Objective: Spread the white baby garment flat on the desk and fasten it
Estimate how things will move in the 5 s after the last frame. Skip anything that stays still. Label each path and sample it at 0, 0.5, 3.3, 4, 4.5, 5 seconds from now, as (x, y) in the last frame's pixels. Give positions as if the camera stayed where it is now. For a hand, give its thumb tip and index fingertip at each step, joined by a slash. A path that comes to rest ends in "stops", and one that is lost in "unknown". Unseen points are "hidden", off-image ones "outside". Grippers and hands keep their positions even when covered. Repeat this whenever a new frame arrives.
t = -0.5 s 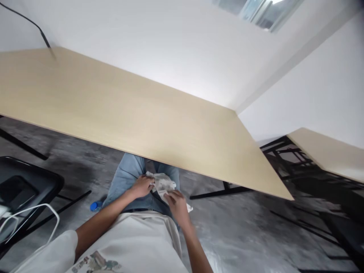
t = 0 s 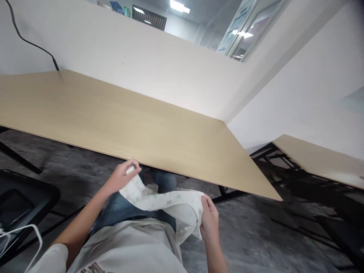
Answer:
white patterned baby garment: (165, 202) (167, 204) (167, 166) (168, 142) stops
left hand: (139, 168)/(138, 169) (162, 198)/(162, 192) unknown
right hand: (201, 196)/(198, 195) (184, 211)/(182, 209) (226, 161)/(221, 163) (197, 134)/(196, 138) (200, 137)/(199, 139) (197, 131)/(198, 133)

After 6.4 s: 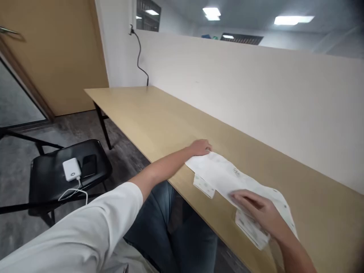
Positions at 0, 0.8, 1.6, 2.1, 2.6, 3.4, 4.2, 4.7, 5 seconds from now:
white patterned baby garment: (234, 187) (224, 189) (241, 200) (236, 194) (229, 195) (235, 180) (231, 175) (226, 172) (227, 172)
left hand: (206, 152)/(209, 152) (207, 149)/(201, 150) (286, 151)/(276, 156) (220, 152)/(214, 155) (213, 164)/(204, 160) (217, 167)/(226, 158) (202, 145)/(209, 141) (198, 136)/(203, 133) (197, 148)/(201, 139)
right hand: (236, 196)/(233, 198) (276, 201)/(281, 211) (279, 207)/(288, 217) (294, 195)/(291, 195) (270, 217)/(271, 222) (266, 205)/(259, 193) (288, 212)/(287, 211) (284, 212)/(287, 214) (284, 212)/(289, 213)

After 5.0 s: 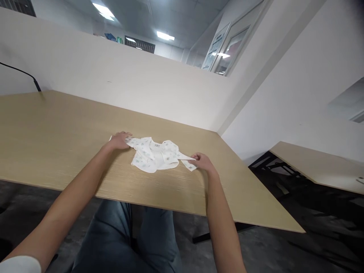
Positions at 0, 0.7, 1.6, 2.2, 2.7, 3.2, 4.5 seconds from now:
left hand: (128, 146)/(131, 137) (136, 145)/(136, 146) (137, 143)/(137, 141) (138, 144)/(138, 139) (138, 143)/(138, 139) (140, 146)/(140, 142) (140, 147)/(139, 142)
right hand: (190, 161)/(193, 160) (197, 159)/(193, 154) (188, 154)/(186, 154) (187, 155)/(186, 153) (189, 154)/(192, 150) (190, 153)/(194, 155) (190, 150)/(193, 153)

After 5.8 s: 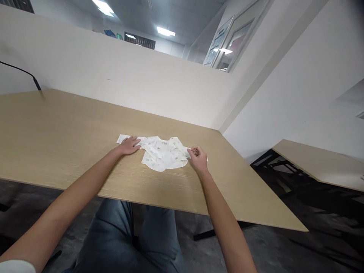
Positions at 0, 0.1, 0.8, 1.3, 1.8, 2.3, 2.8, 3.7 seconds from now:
white patterned baby garment: (164, 153) (163, 153) (162, 159) (162, 160) (163, 163) (165, 161) (162, 157) (164, 158)
left hand: (141, 146)/(140, 141) (141, 146)/(140, 141) (139, 143)/(140, 141) (139, 144)/(141, 141) (139, 144)/(141, 142) (140, 144)/(139, 140) (140, 143)/(138, 139) (157, 150)/(159, 148)
right hand: (188, 150)/(191, 152) (188, 150)/(191, 152) (174, 171)/(169, 176) (170, 169)/(170, 167) (177, 168)/(174, 166) (186, 155)/(187, 152) (157, 175)/(154, 172) (169, 153)/(166, 149)

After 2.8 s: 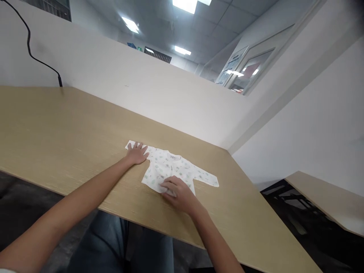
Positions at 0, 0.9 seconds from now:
left hand: (148, 153)/(146, 147) (166, 163)/(167, 161)
right hand: (164, 193)/(161, 188) (177, 168)/(174, 163)

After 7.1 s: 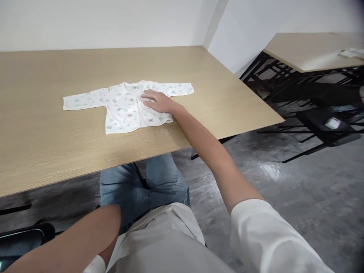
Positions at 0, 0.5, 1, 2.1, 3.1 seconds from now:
right hand: (142, 104)/(139, 97) (143, 104)/(140, 97) (143, 103)/(140, 97) (140, 109)/(141, 98) (168, 80)/(166, 86)

